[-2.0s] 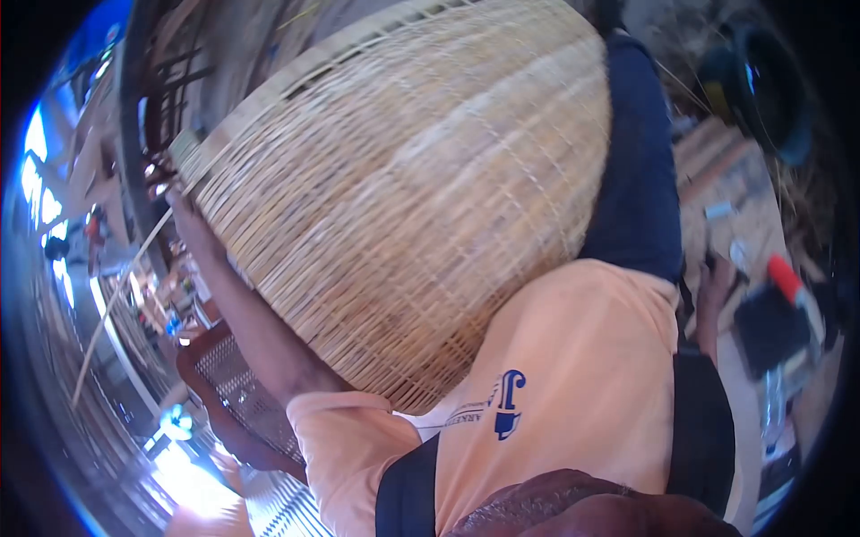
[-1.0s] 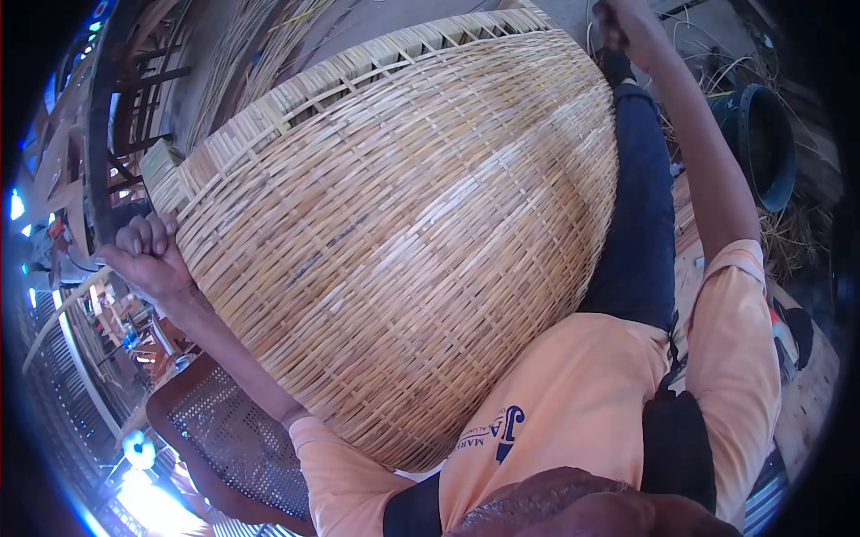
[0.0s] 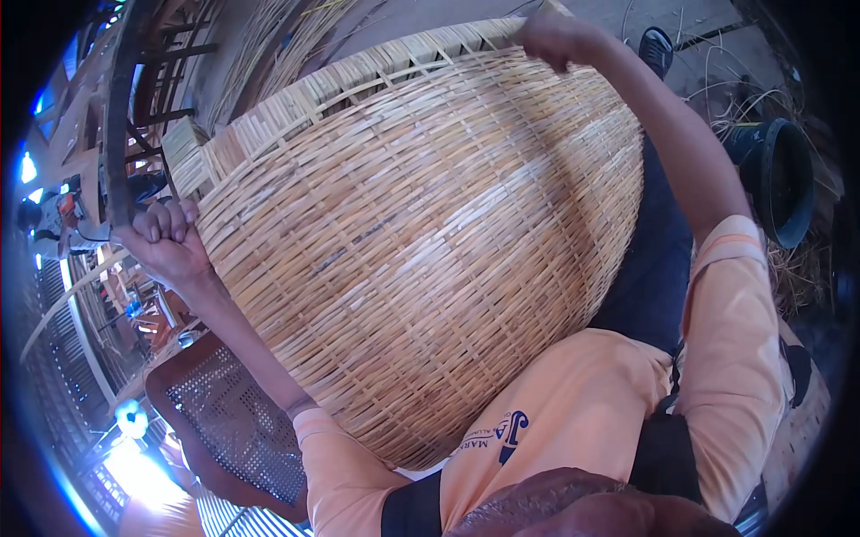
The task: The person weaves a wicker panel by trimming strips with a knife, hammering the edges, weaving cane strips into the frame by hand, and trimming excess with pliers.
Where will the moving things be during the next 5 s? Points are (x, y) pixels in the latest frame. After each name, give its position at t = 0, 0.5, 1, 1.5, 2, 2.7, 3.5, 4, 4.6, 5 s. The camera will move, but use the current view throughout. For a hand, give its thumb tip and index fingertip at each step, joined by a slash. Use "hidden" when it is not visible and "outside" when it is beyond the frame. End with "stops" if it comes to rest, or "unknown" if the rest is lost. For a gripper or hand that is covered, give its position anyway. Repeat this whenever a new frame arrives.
woven wicker panel: (417, 235) (401, 243) (398, 244) (423, 229) (438, 235) (406, 244) (401, 252) (396, 250) stops
long cane strip: (87, 279) (88, 277) (90, 279) (89, 296) (89, 296) (78, 307) (77, 358) (72, 380) (95, 367) (92, 365)
black-handled knife with shiny blade: hidden hidden hidden (442, 3) (392, 20) (309, 95) (301, 129) (301, 129) (313, 120) (478, 40)
left hand: (116, 227)/(154, 242) (115, 225)/(155, 243) (109, 236)/(156, 239) (228, 204)/(227, 193) (276, 127)/(286, 117) (181, 216)/(188, 225) (175, 220)/(177, 206) (166, 227)/(191, 217) (187, 220)/(193, 209) (183, 222)/(205, 220)
right hand: (503, 28)/(527, 48) (477, 38)/(494, 57) (462, 40)/(485, 59) (443, 18)/(448, 35) (397, 43)/(405, 56) (332, 95)/(346, 108) (332, 129)/(333, 119) (333, 131)/(324, 116) (331, 122)/(339, 107) (493, 27)/(501, 45)

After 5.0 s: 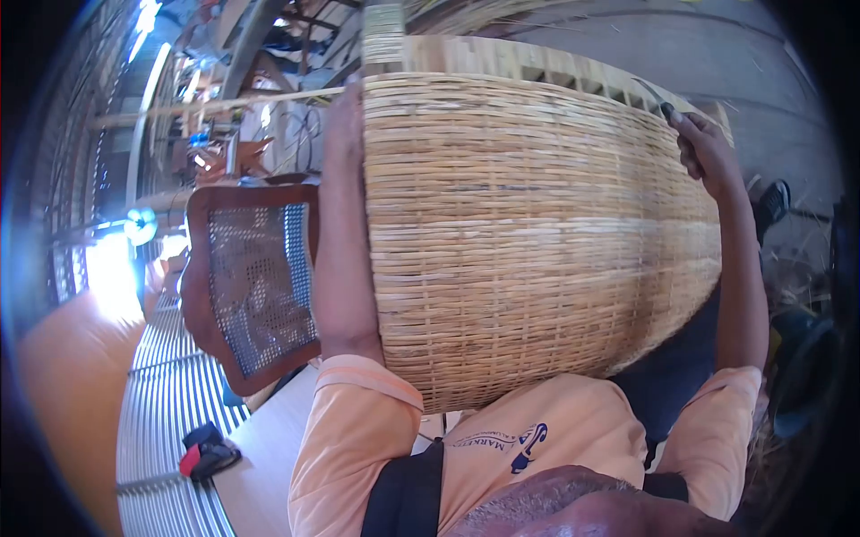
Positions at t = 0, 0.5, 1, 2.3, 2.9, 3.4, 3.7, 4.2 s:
woven wicker panel: (517, 215) (535, 217) (530, 215) (572, 68) (722, 101) (563, 296) (591, 286) (594, 250)
long cane strip: (249, 101) (321, 83) (363, 64) hidden hidden (642, 529) stops
black-handled knife with shiny blade: (665, 107) (753, 123) (729, 112) (677, 427) hidden hidden hidden hidden
right hand: (681, 106)/(678, 122) (735, 92)/(729, 106) (709, 120)/(702, 115) (673, 436)/(678, 435) unknown

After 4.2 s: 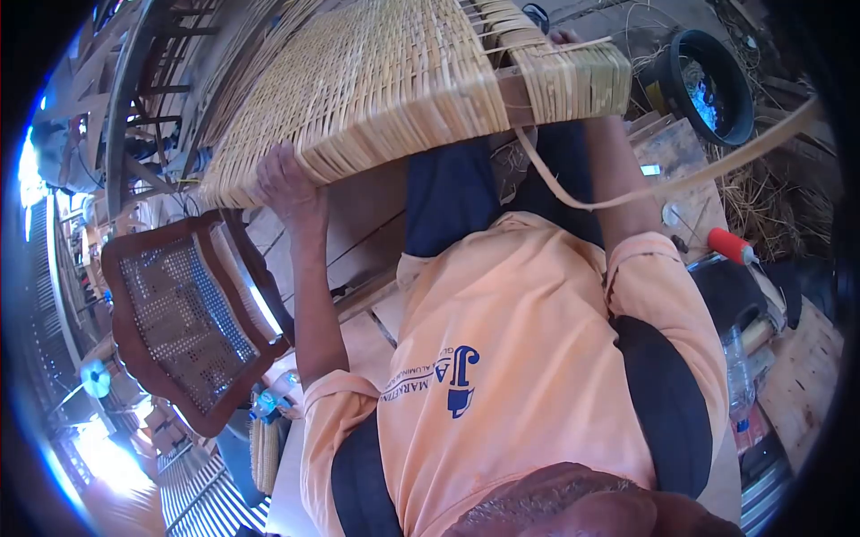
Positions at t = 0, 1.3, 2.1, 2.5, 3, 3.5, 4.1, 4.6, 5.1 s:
woven wicker panel: (396, 94) (358, 121) (357, 135) stops
long cane strip: (645, 195) hidden (633, 216) (585, 281) (584, 286) (551, 267) (543, 280) stops
brown-handled knife with dark blade: hidden hidden (611, 281) (611, 281) (619, 284) (601, 240) (547, 226) (545, 228) (555, 210)
left hand: (315, 174)/(290, 143) (530, 58)/(537, 56) (584, 170)/(591, 142) (567, 192)/(559, 183) (561, 206)/(567, 205) (547, 222)/(557, 226) (543, 224)/(550, 232) (543, 221)/(550, 233) (548, 216)/(555, 217)
right hand: (579, 26)/(560, 25) (515, 34)/(538, 45) (703, 103)/(696, 105) (634, 228)/(635, 228) (612, 285)/(618, 287) (608, 225)/(604, 201) (563, 217)/(561, 203) (553, 217)/(552, 203) (558, 201)/(558, 185)

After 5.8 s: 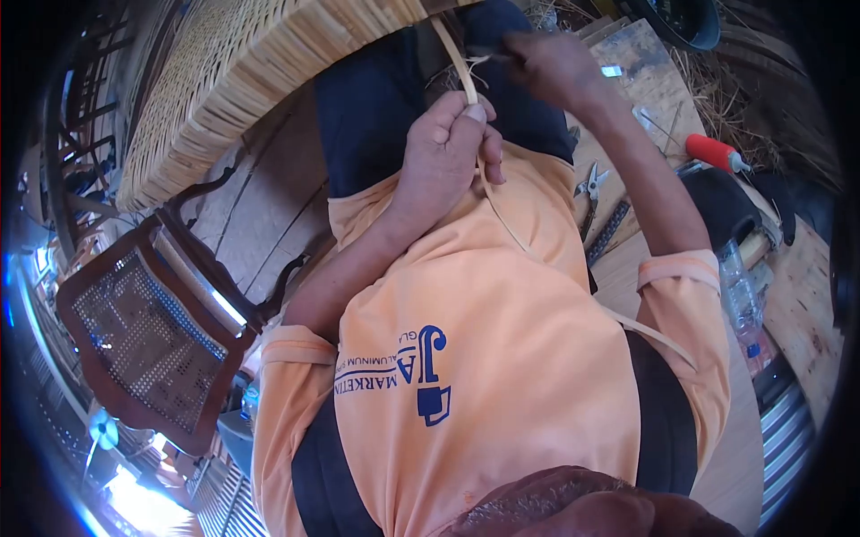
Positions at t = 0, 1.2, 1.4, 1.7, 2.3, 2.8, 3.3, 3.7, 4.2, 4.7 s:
long cane strip: (490, 199) (490, 195) (489, 197) (491, 197) (478, 197) (477, 201) (489, 198) (523, 182) (521, 176) (530, 164)
brown-handled knife with dark blade: (494, 56) (475, 81) (472, 72) (479, 50) (476, 36) (469, 38) (497, 37) (485, 35) (510, 49) (533, 63)
left hand: (478, 115)/(491, 124) (476, 95)/(486, 97) (475, 98)/(485, 99) (477, 91)/(486, 95) (460, 73)/(470, 79) (457, 65)/(466, 72) (451, 70)/(458, 63) (455, 36)/(435, 26) (431, 22)/(437, 31) (444, 69)/(445, 45)
right hand: (505, 72)/(503, 56) (487, 83)/(487, 69) (487, 76)/(482, 52) (495, 58)/(494, 47) (479, 33)/(478, 22) (468, 42)/(465, 33) (492, 43)/(485, 21) (484, 50)/(479, 36) (474, 28)/(468, 16) (508, 80)/(509, 74)

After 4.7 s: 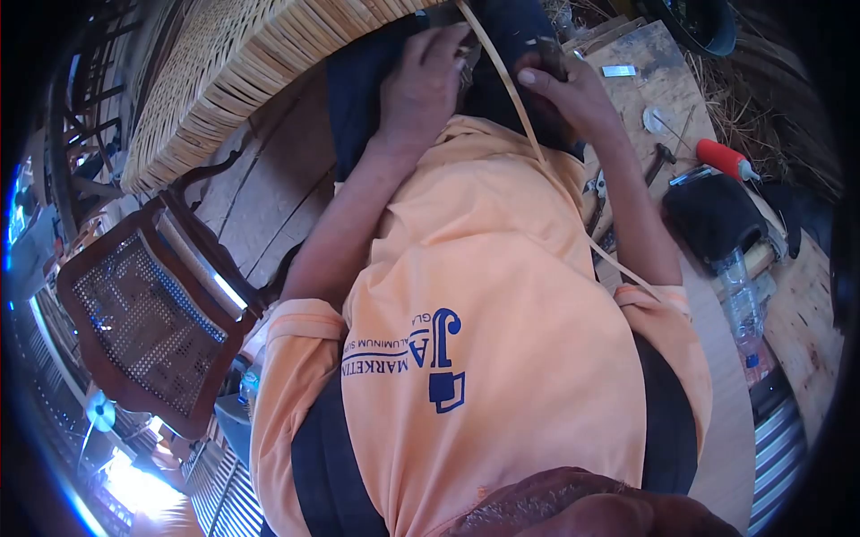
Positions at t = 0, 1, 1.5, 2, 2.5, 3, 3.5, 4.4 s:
long cane strip: (540, 158) outside outside outside outside outside outside hidden
brown-handled knife with dark blade: (548, 56) (580, 101) (511, 69) (496, 26) (504, 20) (630, 93) (605, 191) (605, 191)
hammer with black grip: (645, 185) (645, 185) (645, 185) (645, 185) (645, 185) (645, 185) (658, 178) (569, 38)
left hand: (457, 58)/(460, 34) outside outside outside outside outside outside outside
right hand: (522, 72)/(523, 66) (584, 40)/(563, 51) (483, 21)/(484, 26) (460, 24)/(462, 8) (468, 22)/(474, 1) (610, 88)/(619, 88) (643, 182)/(653, 185) (569, 16)/(545, 27)

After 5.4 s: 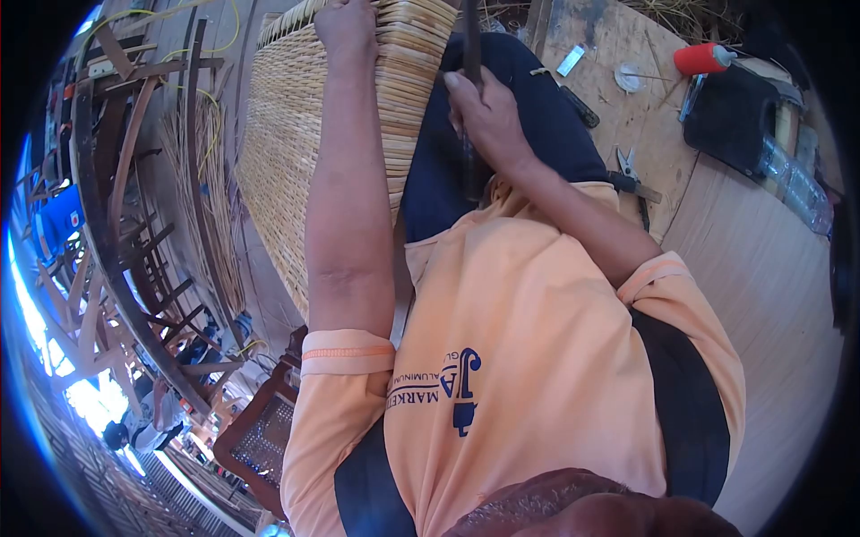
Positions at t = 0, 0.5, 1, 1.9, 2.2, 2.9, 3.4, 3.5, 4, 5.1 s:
woven wicker panel: (316, 141) (316, 141) (316, 141) (317, 137) (313, 133) (312, 130) (312, 127) (312, 126) (323, 130) (317, 117)
long cane strip: (289, 27) (301, 32) outside (421, 36) (418, 30) (397, 25) (403, 21) (399, 21) (408, 27) (386, 34)
hammer with black grip: (472, 87) (648, 133) (634, 138) (590, 152) stops
left hand: outside/(364, 2) (383, 26)/(388, 44) (489, 55)/(480, 54) (369, 30)/(366, 30) (365, 29)/(363, 30) (341, 26)/(340, 29) (337, 29)/(334, 25) (350, 33)/(343, 28) (335, 26)/(333, 31) (310, 35)/(317, 38)
right hand: (443, 78)/(454, 97) (640, 130)/(648, 142) outside (433, 34)/(459, 54) (425, 23)/(445, 44) (415, 31)/(443, 38) (413, 21)/(421, 12) (411, 18)/(419, 12) (425, 26)/(431, 20) (398, 36)/(390, 29)

